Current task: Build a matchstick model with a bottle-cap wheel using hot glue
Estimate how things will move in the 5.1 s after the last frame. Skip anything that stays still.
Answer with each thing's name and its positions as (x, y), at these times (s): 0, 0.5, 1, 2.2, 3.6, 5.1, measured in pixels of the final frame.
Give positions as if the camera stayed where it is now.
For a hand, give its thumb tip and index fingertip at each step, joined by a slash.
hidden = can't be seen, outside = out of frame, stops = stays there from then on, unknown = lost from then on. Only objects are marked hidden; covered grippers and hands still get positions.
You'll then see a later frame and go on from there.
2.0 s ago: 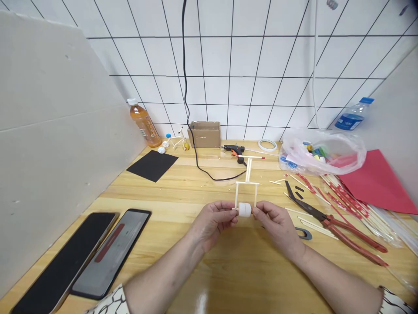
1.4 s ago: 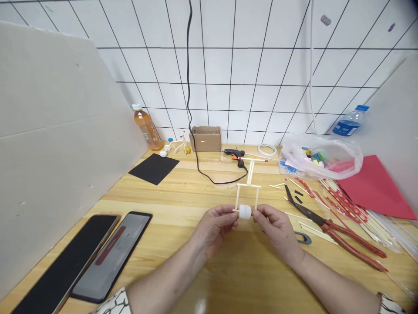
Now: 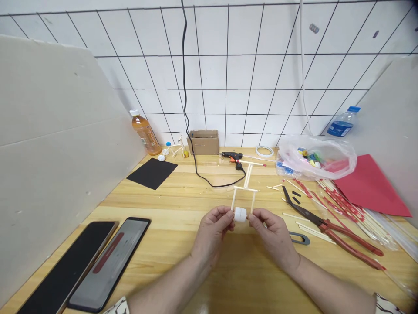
white bottle-cap wheel with stick axle: (240, 215) (239, 215) (239, 216) (240, 216) (241, 215) (235, 221)
matchstick fork frame with handlebar: (246, 188) (247, 189) (247, 190) (250, 192) (252, 191) (246, 203)

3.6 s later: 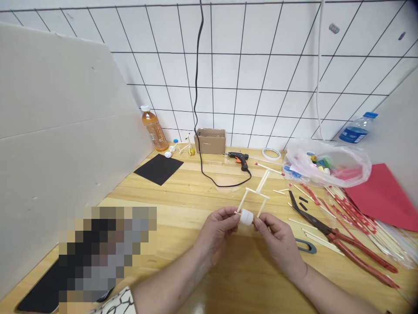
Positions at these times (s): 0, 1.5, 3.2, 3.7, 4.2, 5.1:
white bottle-cap wheel with stick axle: (247, 217) (241, 224) (238, 228) (240, 226) (241, 226) (242, 233)
matchstick fork frame with handlebar: (258, 194) (251, 205) stops
red-handled long-nose pliers: (331, 234) (331, 234) hidden (285, 231) (266, 232) (264, 238)
left hand: (243, 217)/(239, 212) (242, 214)/(236, 218) (243, 219)/(240, 220) (245, 224)/(243, 219) (245, 221)/(242, 212) (248, 229)/(248, 218)

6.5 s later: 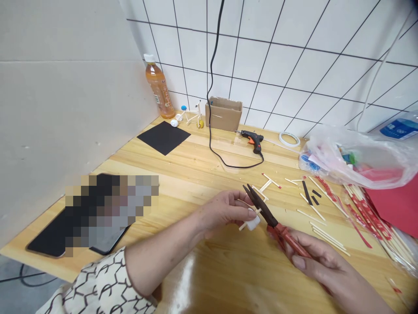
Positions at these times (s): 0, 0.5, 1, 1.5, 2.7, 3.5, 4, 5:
red-handled long-nose pliers: (275, 227) (274, 229) (275, 232) (282, 234) (273, 230) (274, 231) (273, 232) (280, 239)
left hand: (261, 217)/(256, 207) (262, 219)/(258, 209) (261, 221)/(259, 208) (262, 223)/(263, 210) (260, 220)/(262, 213) (259, 220)/(260, 212) (260, 221)/(260, 213) (268, 227)/(267, 223)
right hand: (291, 256)/(276, 236) (289, 257)/(274, 235) (284, 265)/(271, 247) (289, 266)/(274, 249) (290, 265)/(277, 242) (288, 266)/(277, 247) (284, 261)/(277, 236) (290, 263)/(274, 229)

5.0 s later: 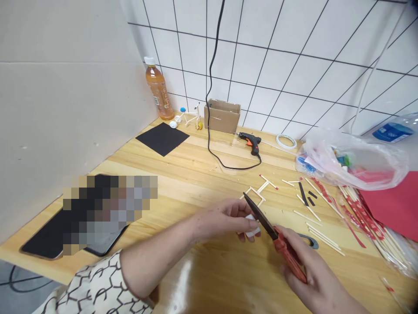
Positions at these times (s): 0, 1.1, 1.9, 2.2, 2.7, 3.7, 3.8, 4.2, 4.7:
white bottle-cap wheel with stick axle: (252, 228) (256, 229) (257, 228) (257, 226) (254, 219) (256, 225) (257, 227) (260, 235) (257, 228)
red-handled long-nose pliers: (276, 239) (281, 240) (280, 240) (281, 240) (325, 222) (357, 243) stops
gray thread snips: (306, 239) (306, 239) (306, 239) (306, 239) (306, 239) (306, 239) (306, 239) (306, 239) (295, 232)
left hand: (265, 227)/(264, 223) (270, 232)/(269, 232) (264, 223)/(267, 230) (263, 220)/(267, 225) (259, 211)/(260, 214) (263, 221)/(262, 219) (265, 226)/(264, 223) (270, 233)/(269, 235) (263, 223)/(262, 222)
right hand: (287, 263)/(271, 229) (293, 263)/(271, 231) (295, 277)/(272, 226) (297, 282)/(279, 226) (325, 246)/(329, 214) (290, 236)/(284, 226) (273, 231)/(266, 224) (270, 232)/(266, 236) (284, 234)/(280, 231)

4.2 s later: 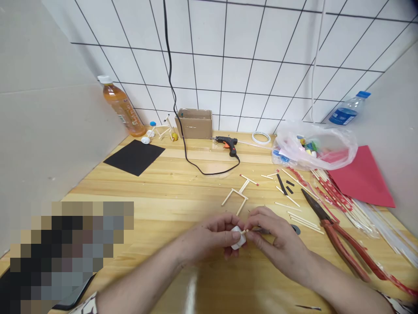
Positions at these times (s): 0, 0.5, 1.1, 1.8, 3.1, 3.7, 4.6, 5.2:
white bottle-cap wheel with stick axle: (238, 238) (236, 231) (230, 219) (233, 222) (236, 227) (230, 217) (233, 221) (238, 228)
gray thread snips: (273, 229) (272, 225) (270, 223) (258, 228) (261, 231) (277, 209) (288, 220) (288, 220)
left hand: (245, 234)/(248, 235) (240, 225)/(242, 223) (232, 211)/(235, 211) (236, 220)/(238, 212) (240, 229)/(241, 219) (235, 223)/(234, 208) (238, 230)/(237, 210) (240, 239)/(240, 219)
right hand: (249, 232)/(246, 236) (265, 229)/(261, 227) (281, 233)/(273, 227) (256, 231)/(245, 232) (255, 234)/(246, 238) (274, 215)/(268, 211) (243, 231)/(241, 239) (244, 234)/(242, 246)

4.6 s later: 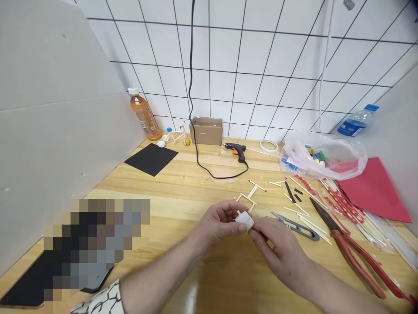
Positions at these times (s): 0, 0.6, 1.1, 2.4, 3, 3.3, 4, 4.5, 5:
white bottle-cap wheel with stick axle: (244, 222) (249, 228) (251, 233) (249, 221) (250, 224) (250, 227) (251, 225) (250, 220) (251, 221)
left hand: (249, 228)/(248, 211) (252, 237)/(251, 219) (255, 245)/(254, 224) (246, 218)/(243, 217) (253, 223)/(251, 215) (257, 236)/(257, 220) (256, 236)/(255, 216) (248, 216)/(242, 221) (249, 218)/(244, 221)
right hand: (253, 232)/(251, 239) (254, 235)/(252, 246) (256, 238)/(257, 253) (261, 223)/(257, 234) (261, 231)/(257, 236) (262, 237)/(259, 242) (261, 228)/(261, 242) (268, 215)/(261, 231) (257, 226)/(254, 236)

